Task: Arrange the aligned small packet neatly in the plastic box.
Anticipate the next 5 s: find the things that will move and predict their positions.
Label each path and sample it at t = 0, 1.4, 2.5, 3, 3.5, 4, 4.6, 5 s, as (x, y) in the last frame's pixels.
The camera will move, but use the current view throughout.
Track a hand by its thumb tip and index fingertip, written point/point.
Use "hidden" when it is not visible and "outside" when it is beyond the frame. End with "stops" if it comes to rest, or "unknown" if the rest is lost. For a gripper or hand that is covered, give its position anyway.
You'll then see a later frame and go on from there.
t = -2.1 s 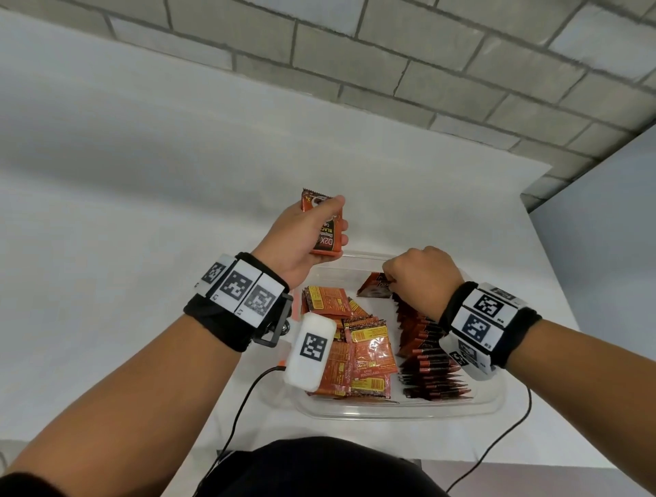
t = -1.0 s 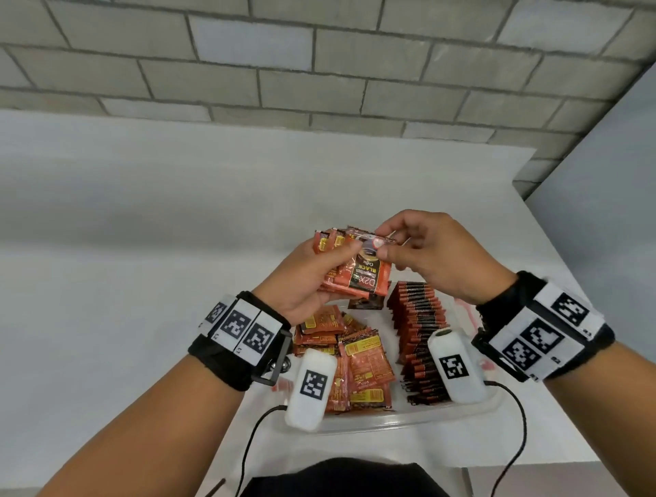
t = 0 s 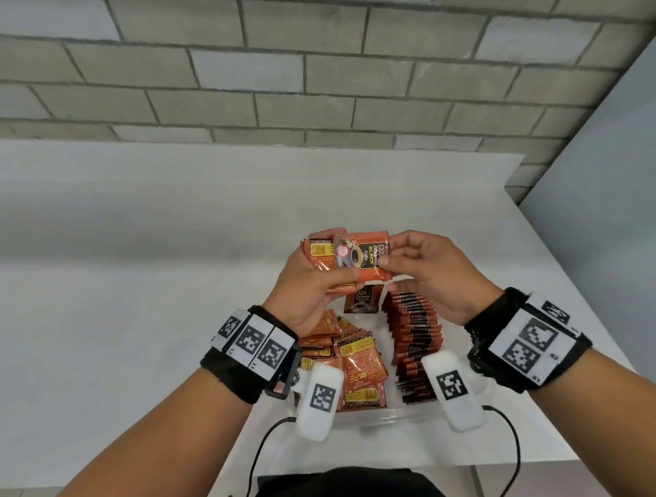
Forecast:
small stack of orange coffee packets: (324, 258) (280, 260) (318, 273) (317, 263) (305, 276) (301, 271) (302, 272) (304, 275)
orange and black coffee packet: (363, 255) (359, 301) (363, 304) (363, 304) hidden hidden hidden hidden
orange and black coffee packet: hidden hidden (353, 246) (349, 276) (362, 301) stops
left hand: (362, 275)/(352, 237) (287, 238)/(298, 231) (336, 238)/(340, 251) (348, 276)/(344, 250) (323, 250)/(323, 254) (317, 246)/(317, 250) (317, 247)/(318, 250) (316, 253)/(319, 255)
right hand: (377, 260)/(377, 250) (376, 277)/(378, 287) (364, 253)/(374, 250) (364, 260)/(355, 237) (377, 290)/(373, 289) (381, 296)/(382, 298) (381, 285)/(381, 289) (382, 286)/(381, 289)

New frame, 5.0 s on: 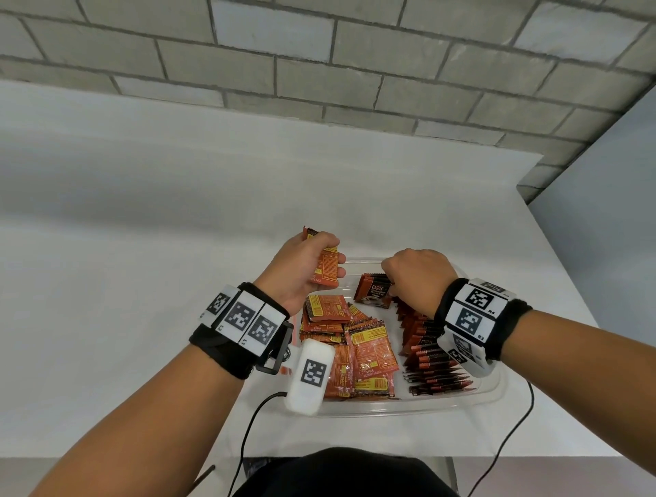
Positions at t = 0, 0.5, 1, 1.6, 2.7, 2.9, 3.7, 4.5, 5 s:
small stack of orange coffee packets: (324, 259) (340, 263) (384, 250) (388, 271) (377, 291) stops
thick stack of orange coffee packets: (373, 349) (373, 349) (373, 349) (373, 349) (373, 349) (373, 349) (373, 349) (373, 356) (382, 367)
left hand: (339, 237)/(340, 239) (342, 251)/(348, 248) (368, 226)/(377, 248) (397, 254)/(400, 247) (376, 255)/(371, 277) (376, 256)/(380, 278) (354, 233)/(358, 246) (299, 274)/(299, 266) (300, 274)/(298, 264)
right hand: (398, 277)/(397, 279) (407, 233)/(412, 236) (402, 254)/(418, 254) (403, 256)/(392, 236) (400, 283)/(396, 286) (398, 281)/(396, 285) (381, 281)/(387, 281) (360, 337)/(359, 315) (370, 349)/(363, 321)

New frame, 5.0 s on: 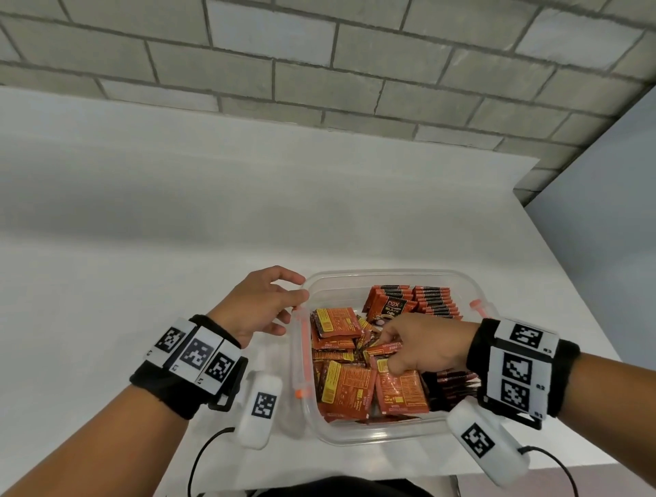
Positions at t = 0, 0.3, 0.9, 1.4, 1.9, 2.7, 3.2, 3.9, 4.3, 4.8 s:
thick stack of orange coffee packets: (399, 384) (413, 353) (363, 278) (284, 279) (288, 288) stops
orange packet with yellow label: hidden (401, 381) (401, 381) (394, 376) (388, 382) (390, 365) (403, 335) (355, 379) stops
left hand: (310, 289)/(307, 279) (309, 283)/(302, 276) (394, 271)/(406, 258) (295, 266)/(310, 260) (300, 274)/(310, 267) (302, 276)/(312, 269) stops
right hand: (386, 367)/(375, 335) (406, 344)/(396, 330) (363, 268)/(355, 245) (363, 344)/(370, 326) (364, 351)/(366, 350) (390, 355)/(377, 323) (401, 318)/(386, 305) (368, 332)/(363, 308) (381, 362)/(375, 353) (376, 345)/(370, 318)

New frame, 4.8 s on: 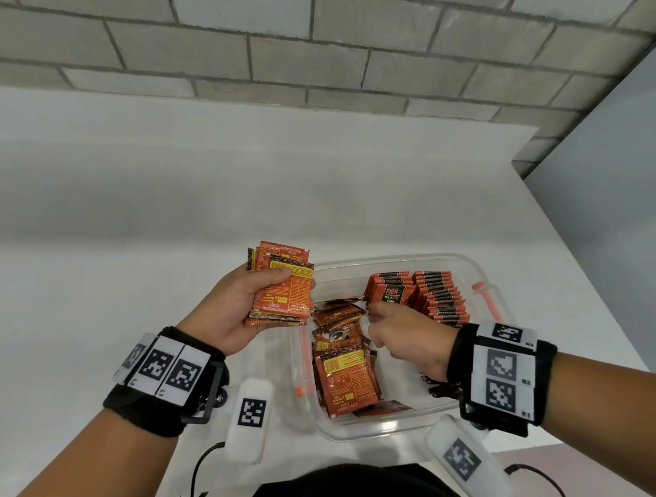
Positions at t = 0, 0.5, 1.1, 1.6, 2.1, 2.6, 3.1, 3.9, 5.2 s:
thick stack of orange coffee packets: (281, 285) (283, 277) (385, 266) (388, 273) (400, 262) (397, 264) (401, 263) (426, 255) (402, 258)
left hand: (291, 270)/(304, 263) (294, 263)/(310, 255) (399, 246)/(406, 245) (399, 263)/(395, 249) (388, 257)/(389, 234) (377, 247)/(389, 238) (378, 246)/(390, 241) (395, 249)/(412, 243) (414, 249)/(421, 230)
right hand: (372, 334)/(365, 307) (389, 310)/(374, 291) (399, 258)/(404, 248) (423, 261)/(419, 254) (446, 253)/(429, 242) (428, 259)/(414, 248) (431, 257)/(419, 242) (440, 248)/(425, 231) (405, 283)/(402, 199)

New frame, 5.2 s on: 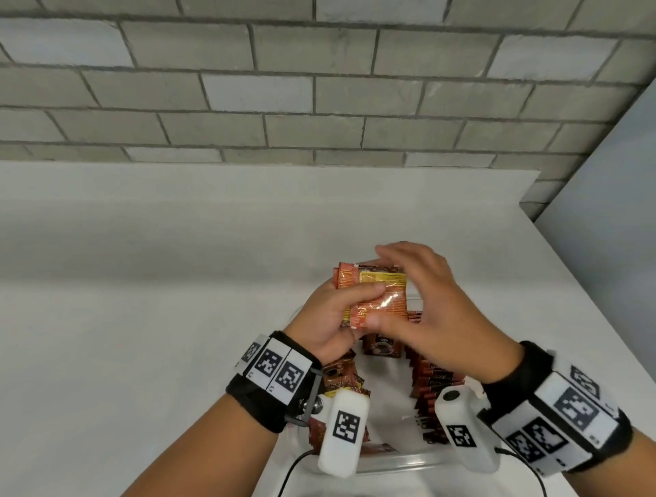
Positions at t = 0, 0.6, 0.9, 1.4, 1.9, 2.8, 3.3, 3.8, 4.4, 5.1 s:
thick stack of orange coffee packets: (371, 295) (354, 285) (356, 294) (323, 285) (322, 286) (326, 285) (347, 295) (330, 285) (329, 294) (306, 289)
orange and black coffee packet: hidden (364, 315) (377, 302) (383, 340) (383, 341) (381, 338) (383, 343) (383, 343) (383, 343) hidden
orange and black coffee packet: hidden hidden hidden hidden hidden hidden (373, 288) (367, 288) (376, 292) (376, 343)
left hand: (384, 287)/(393, 270) (367, 285)/(376, 268) (381, 300)/(385, 265) (342, 266)/(343, 263) (337, 266)/(340, 265) (337, 272)/(344, 267) (362, 271)/(376, 268) (358, 281)/(357, 252) (361, 291)/(352, 262) (325, 271)/(318, 255)
right hand: (365, 317)/(370, 244) (375, 319)/(371, 304) (383, 287)/(374, 251) (397, 334)/(393, 330) (404, 333)/(400, 335) (390, 323)/(394, 315) (383, 273)/(384, 259) (381, 301)/(391, 278) (400, 290)/(398, 279) (400, 333)/(395, 335)

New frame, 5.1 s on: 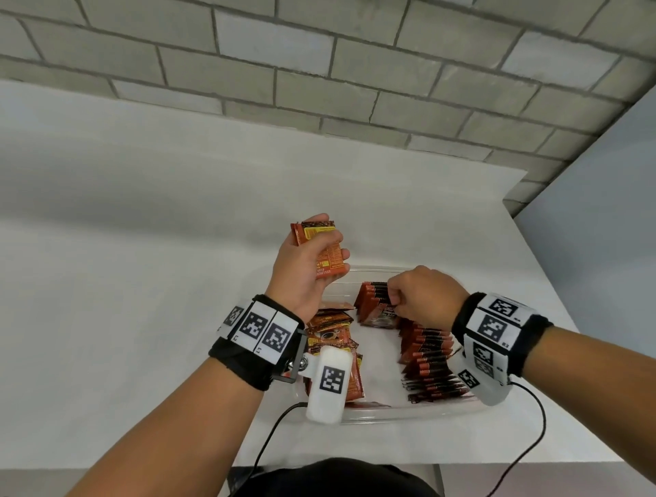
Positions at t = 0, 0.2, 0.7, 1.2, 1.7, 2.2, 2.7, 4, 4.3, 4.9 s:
thick stack of orange coffee packets: (320, 249) (320, 245) (332, 249) (364, 268) (368, 263) (366, 257) (368, 262) (328, 254) (329, 255) (352, 260)
orange and black coffee packet: hidden hidden hidden (381, 268) (401, 260) (393, 276) (397, 269) (383, 314) (382, 314) (386, 327)
left hand: (341, 233)/(335, 217) (339, 230)/(333, 214) (338, 232)/(343, 224) (383, 254)/(391, 245) (386, 236)/(393, 244) (392, 265)/(396, 233) (394, 270)/(398, 251) (344, 242)/(348, 232) (344, 240)/(349, 230) (364, 253)/(364, 248)
right hand: (399, 302)/(394, 304) (395, 299)/(393, 302) (390, 304)/(394, 299) (399, 248)/(396, 249) (411, 269)/(419, 268) (405, 261)/(402, 244) (405, 257)/(412, 253) (402, 304)/(403, 307) (400, 306)/(402, 307) (411, 269)/(420, 269)

